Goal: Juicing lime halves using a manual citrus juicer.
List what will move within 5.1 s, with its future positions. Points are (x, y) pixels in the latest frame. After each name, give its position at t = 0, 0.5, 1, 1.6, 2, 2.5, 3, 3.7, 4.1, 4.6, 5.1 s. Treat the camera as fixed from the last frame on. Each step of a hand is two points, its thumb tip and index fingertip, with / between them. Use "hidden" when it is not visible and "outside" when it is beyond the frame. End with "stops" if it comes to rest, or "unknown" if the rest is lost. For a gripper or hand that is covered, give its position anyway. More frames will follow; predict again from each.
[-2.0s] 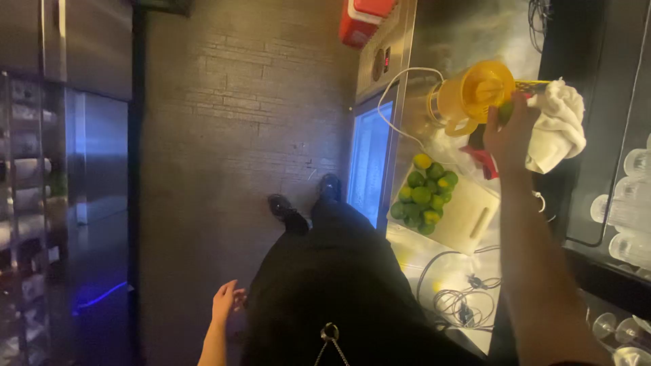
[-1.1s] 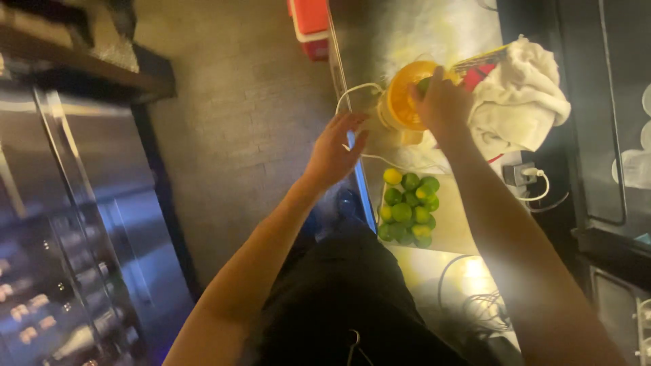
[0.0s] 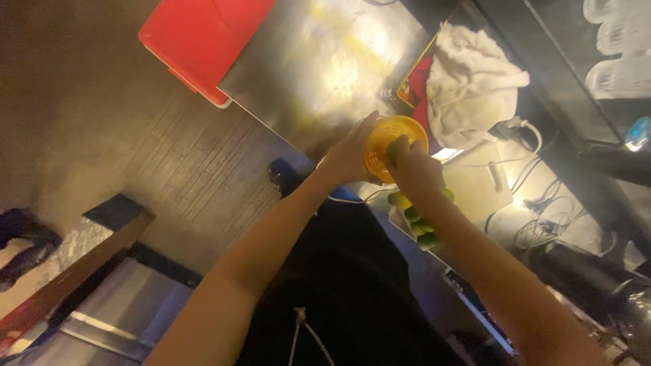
left hand: (383, 183)/(375, 111) (384, 183)/(373, 113) (381, 178)/(372, 113) (391, 121)/(381, 111) (387, 124)/(385, 115) (391, 118)/(396, 109) stops
right hand: (384, 159)/(405, 142) (380, 159)/(398, 141) (379, 153)/(397, 146) (398, 135)/(411, 149) (390, 138)/(409, 149) (388, 141)/(411, 145) (389, 136)/(404, 150) (394, 137)/(404, 150) (383, 142)/(406, 145) (390, 140)/(401, 156) (400, 140)/(410, 151)

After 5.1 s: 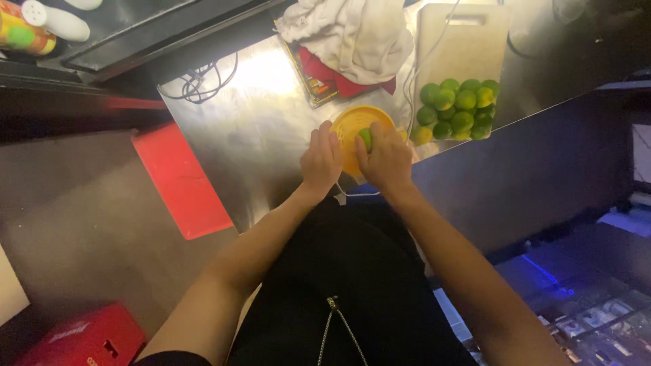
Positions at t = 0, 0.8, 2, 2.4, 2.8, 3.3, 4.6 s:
yellow citrus juicer: (363, 139) (363, 137) (363, 142) (361, 141) (352, 138) (356, 138) (349, 141)
left hand: (334, 135)/(331, 123) (333, 133)/(330, 123) (334, 139)/(331, 126) (333, 135)/(331, 124) (327, 138)/(325, 126) (332, 134)/(327, 126) (322, 136)/(316, 131)
right hand: (356, 139)/(372, 134) (349, 132)/(362, 135) (344, 139)/(358, 137) (346, 143)/(363, 141) (361, 142)/(375, 133) outside (428, 153)/(437, 145)

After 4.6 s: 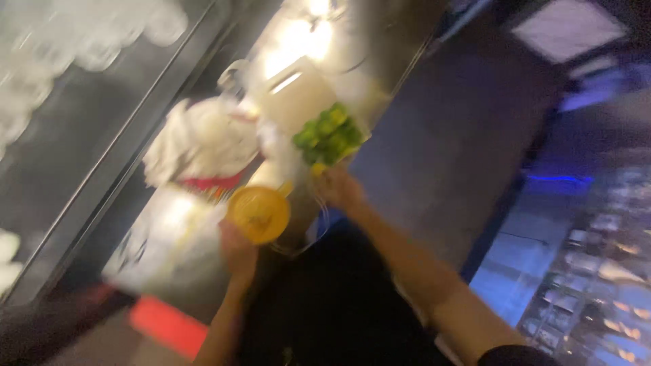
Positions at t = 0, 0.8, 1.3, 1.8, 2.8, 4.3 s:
yellowish lime half: (318, 170) (316, 168) (261, 215) (264, 208) stops
right hand: (320, 181)/(325, 170) (314, 180)/(311, 171) (262, 228)/(253, 209) (259, 230)/(260, 208) (249, 215)/(260, 204) (252, 222)/(264, 205)

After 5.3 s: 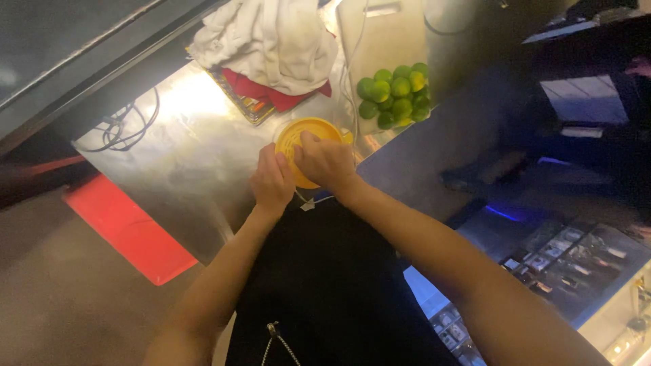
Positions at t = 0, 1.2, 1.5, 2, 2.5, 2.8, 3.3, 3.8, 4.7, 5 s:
right hand: (296, 146)/(309, 148) (294, 161)/(314, 150) (291, 154)/(309, 150) (290, 153)/(309, 149) (290, 154)/(309, 146) (294, 149)/(310, 147) (299, 148)/(305, 153) (315, 153)/(322, 150) (422, 146)/(424, 148) (378, 115)/(397, 105)

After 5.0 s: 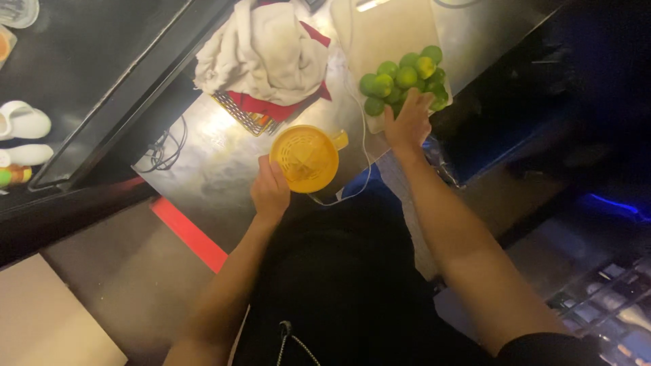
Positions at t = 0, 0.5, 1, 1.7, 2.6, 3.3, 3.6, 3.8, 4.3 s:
green lime half: hidden hidden (340, 137) (308, 163) (317, 163) (306, 157) (305, 158) (305, 154) (298, 149)
left hand: (275, 163)/(273, 158) (276, 162)/(275, 160) (263, 170)/(266, 162) (241, 217)/(235, 213) (241, 219)/(232, 214) (298, 194)/(261, 135) (298, 195)/(265, 136) (302, 190)/(268, 134) (302, 189)/(268, 131)
right hand: (383, 110)/(404, 96) (401, 106)/(417, 86) (340, 146)/(342, 120) (305, 172)/(304, 149) (312, 176)/(327, 156) (297, 165)/(314, 147) (294, 164)/(314, 150) (287, 167)/(308, 155) (284, 163)/(298, 153)

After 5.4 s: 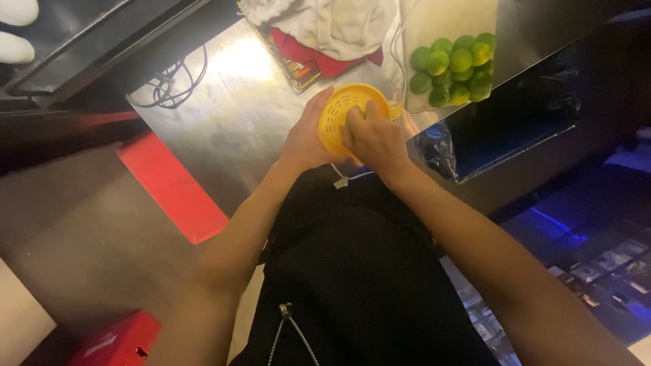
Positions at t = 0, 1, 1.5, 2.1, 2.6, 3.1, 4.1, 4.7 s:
green lime half: (359, 116) (356, 114) (355, 114) (355, 114) (350, 119) (353, 115) (351, 122) (423, 149)
right hand: (343, 126)/(357, 119) (340, 116)/(350, 116) (334, 125)/(350, 113) (335, 126)/(349, 115) (337, 122)/(358, 117) (333, 120)/(351, 118) (339, 123)/(355, 115) (409, 153)/(428, 145)

